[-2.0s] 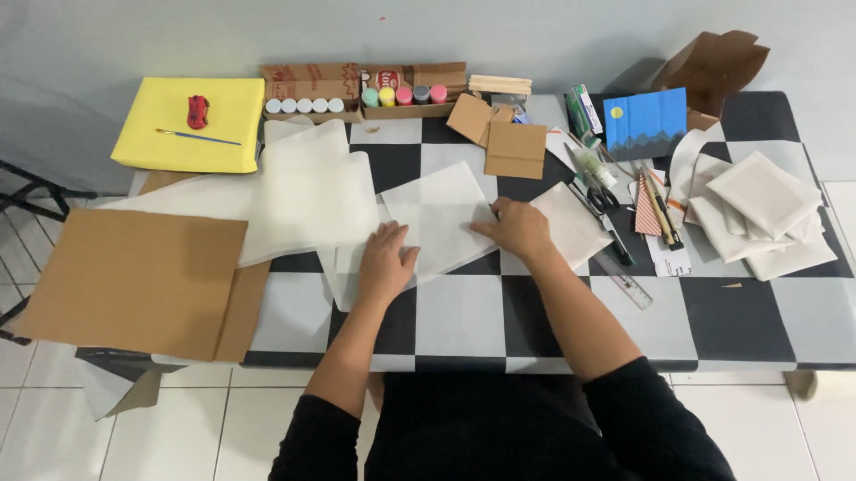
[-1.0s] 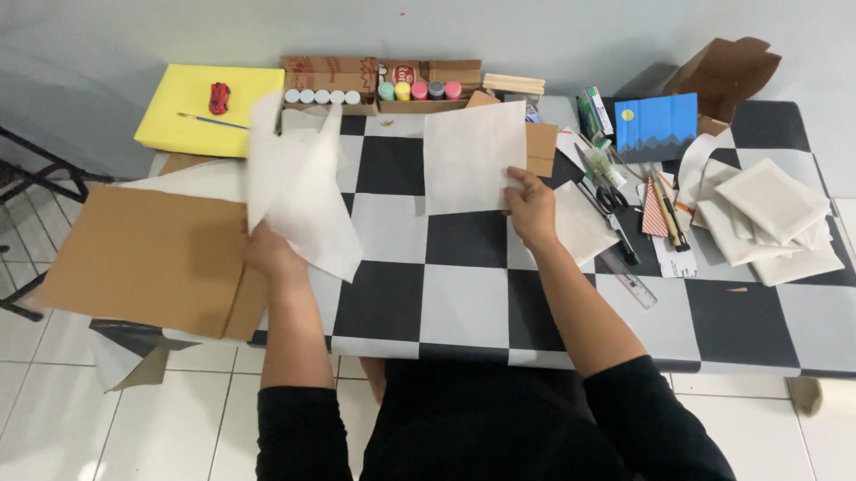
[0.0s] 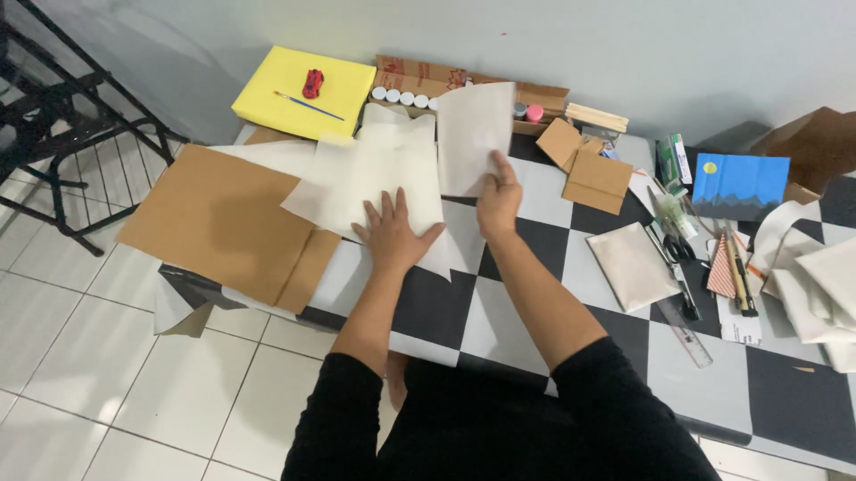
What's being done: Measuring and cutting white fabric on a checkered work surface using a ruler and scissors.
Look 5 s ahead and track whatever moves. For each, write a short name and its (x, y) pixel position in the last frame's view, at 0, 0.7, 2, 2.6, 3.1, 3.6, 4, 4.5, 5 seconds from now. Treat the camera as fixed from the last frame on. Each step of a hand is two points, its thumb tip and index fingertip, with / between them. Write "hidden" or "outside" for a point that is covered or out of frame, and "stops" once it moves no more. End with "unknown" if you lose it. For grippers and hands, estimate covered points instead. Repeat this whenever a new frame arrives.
small square translucent white sheet: (475, 138) (504, 213) (530, 240) (521, 242) (534, 240) stops
large irregular white sheet offcut: (372, 194) (360, 173) (385, 199) stops
white fabric-wrapped rectangular panel: (634, 266) (634, 266) (527, 245) (522, 245) (531, 244) stops
left hand: (442, 225)/(400, 191) (394, 245)/(394, 210) (484, 232)/(476, 201) (509, 273)/(507, 229) (531, 269)/(531, 250) (539, 274)/(537, 252) (542, 276)/(541, 252) (536, 263)/(538, 254) (535, 263)/(539, 244)
right hand: (492, 182)/(497, 155) (543, 239)/(547, 214) (532, 274)/(533, 270) (545, 288)/(563, 247) (551, 285)/(575, 246) (551, 286)/(580, 242) (549, 284)/(588, 241) (554, 285)/(586, 241) (599, 250)/(608, 243)

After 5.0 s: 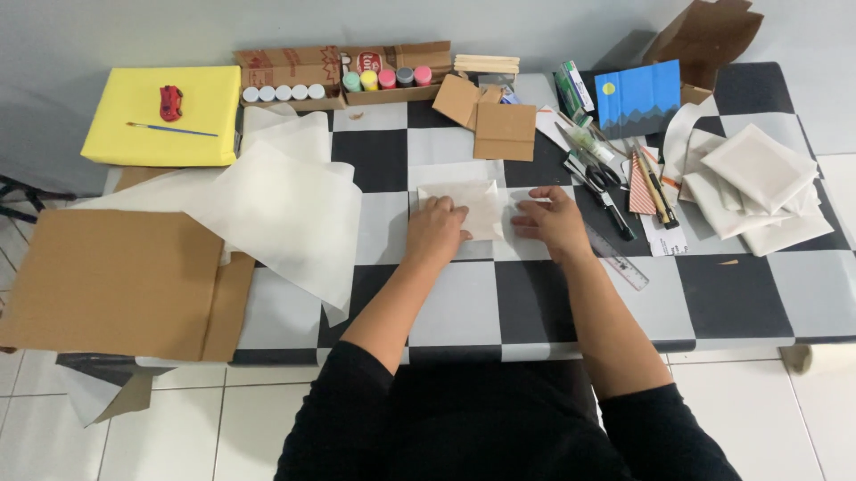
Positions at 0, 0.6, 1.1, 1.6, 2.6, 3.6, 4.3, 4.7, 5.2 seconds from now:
white fabric-wrapped rectangular panel: (459, 212) (460, 212) (457, 212) (456, 213) (458, 212) (455, 213) (458, 213) (444, 208) (431, 208)
left hand: (465, 235)/(464, 214) (473, 235)/(479, 202) (472, 230)/(495, 202) (476, 233)/(493, 201) (491, 213)/(485, 208) (502, 220)/(490, 200) (492, 236)/(491, 187) (483, 214)/(449, 157) (467, 190)/(421, 169)
right hand: (522, 205)/(530, 194) (502, 225)/(503, 207) (488, 236)/(489, 222) (506, 237)/(502, 227) (507, 243)/(504, 230) (501, 251)/(496, 245) (510, 244)/(501, 235) (504, 256)/(498, 235) (478, 262)/(477, 237)

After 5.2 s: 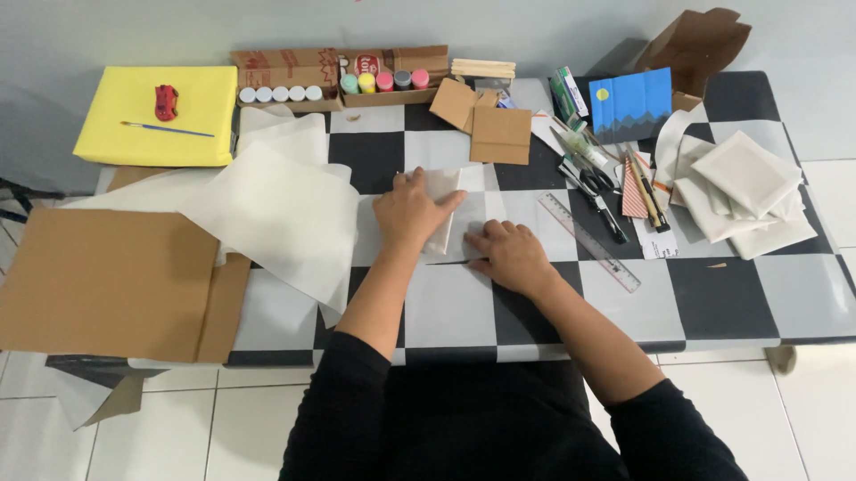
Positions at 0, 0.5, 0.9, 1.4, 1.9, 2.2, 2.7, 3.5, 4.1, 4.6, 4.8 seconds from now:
small square translucent white sheet: (439, 216) (458, 221) (457, 222) (454, 235) (452, 232) (448, 228) (446, 228) stops
white fabric-wrapped rectangular panel: (428, 211) (456, 229) (451, 229) stops
left hand: (463, 194)/(418, 172) (443, 195)/(427, 181) (447, 277)/(421, 197) (425, 286)/(416, 200) (448, 285)/(450, 198) (447, 276)/(454, 191) (447, 276)/(454, 192) (455, 281)/(451, 210) (456, 244)/(458, 220) stops
right hand: (473, 265)/(472, 240) (494, 245)/(494, 237) (460, 279)/(457, 201) (475, 280)/(441, 212) (486, 272)/(484, 200) (481, 265)/(476, 193) (484, 266)/(480, 189) (479, 259)/(475, 241) (485, 248)/(477, 238) stops

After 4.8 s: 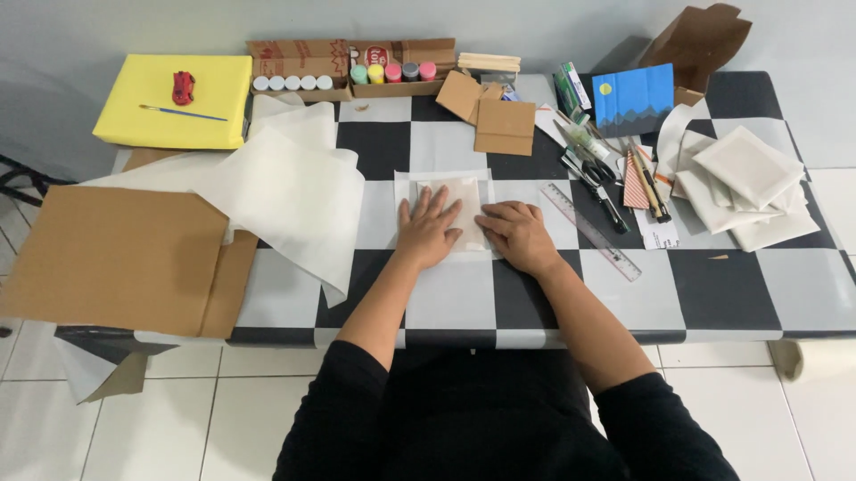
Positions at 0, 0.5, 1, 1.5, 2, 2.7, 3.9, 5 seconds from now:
left hand: (460, 230)/(460, 203) (460, 228)/(462, 204) (458, 227)/(461, 204) (458, 228)/(461, 204) (453, 228)/(456, 204) (462, 230)/(460, 204) (462, 235)/(467, 208) (457, 235)/(441, 186)
right hand: (487, 232)/(479, 222) (487, 233)/(478, 222) (488, 233)/(478, 222) (487, 235)/(479, 221) (487, 236)/(489, 208) (487, 234)/(487, 207) (460, 178)/(453, 166) (447, 186)/(457, 185)

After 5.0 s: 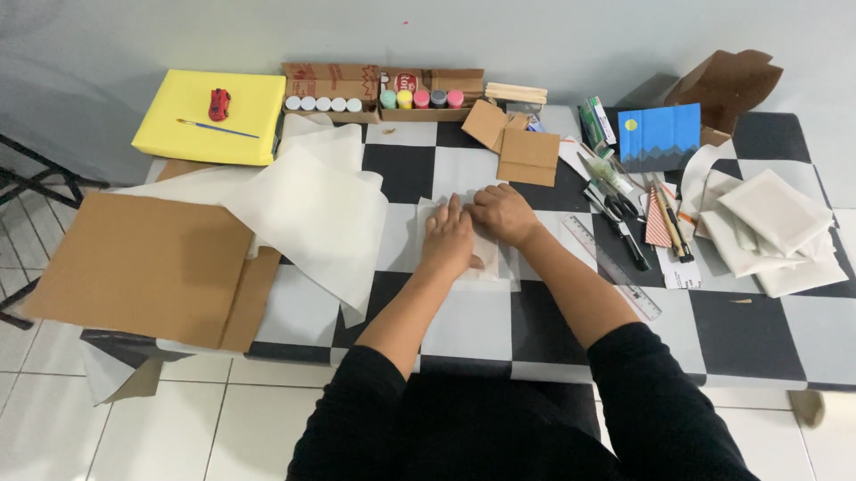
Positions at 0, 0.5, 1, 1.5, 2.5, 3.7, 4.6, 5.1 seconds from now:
left hand: (478, 265)/(464, 215) (478, 265)/(469, 208) (481, 266)/(475, 213) (484, 263)/(470, 229) (471, 263)/(473, 222) (461, 278)/(471, 231) (447, 279)/(457, 206) (480, 286)/(478, 208)
right hand: (470, 213)/(479, 213) (503, 201)/(493, 191) (503, 215)/(496, 215) (480, 231)/(468, 218) (477, 267)/(485, 264) (478, 276)/(482, 245) (470, 278)/(475, 216) (474, 282)/(476, 218)

